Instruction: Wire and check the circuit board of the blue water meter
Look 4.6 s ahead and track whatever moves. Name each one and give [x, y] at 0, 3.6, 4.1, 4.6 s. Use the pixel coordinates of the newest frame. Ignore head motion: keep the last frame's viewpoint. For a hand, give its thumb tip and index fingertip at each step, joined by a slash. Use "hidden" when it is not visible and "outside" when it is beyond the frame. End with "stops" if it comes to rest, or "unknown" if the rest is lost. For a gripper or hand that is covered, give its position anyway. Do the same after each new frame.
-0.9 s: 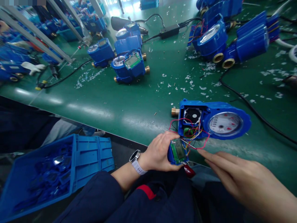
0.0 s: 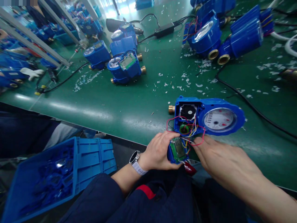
LCD circuit board in blue holder: [178, 151] [180, 157] [182, 157] [189, 163]
green-handled screwdriver: [191, 142] [209, 144] [207, 143] [269, 159]
left hand: [183, 162]/[181, 135] [185, 177]/[185, 143] [186, 175]/[185, 143] [194, 180]/[192, 147]
right hand: [202, 146]/[196, 147] [219, 153]/[207, 150] [214, 140]/[213, 137] [198, 145]/[199, 151]

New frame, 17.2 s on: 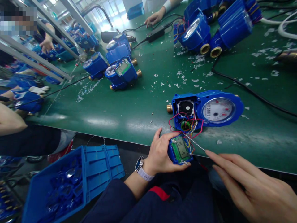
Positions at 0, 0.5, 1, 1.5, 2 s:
right hand: [221, 169]/[205, 152] [221, 175]/[199, 154] [222, 178]/[202, 156] [226, 177]/[206, 154] [225, 179]/[204, 157]

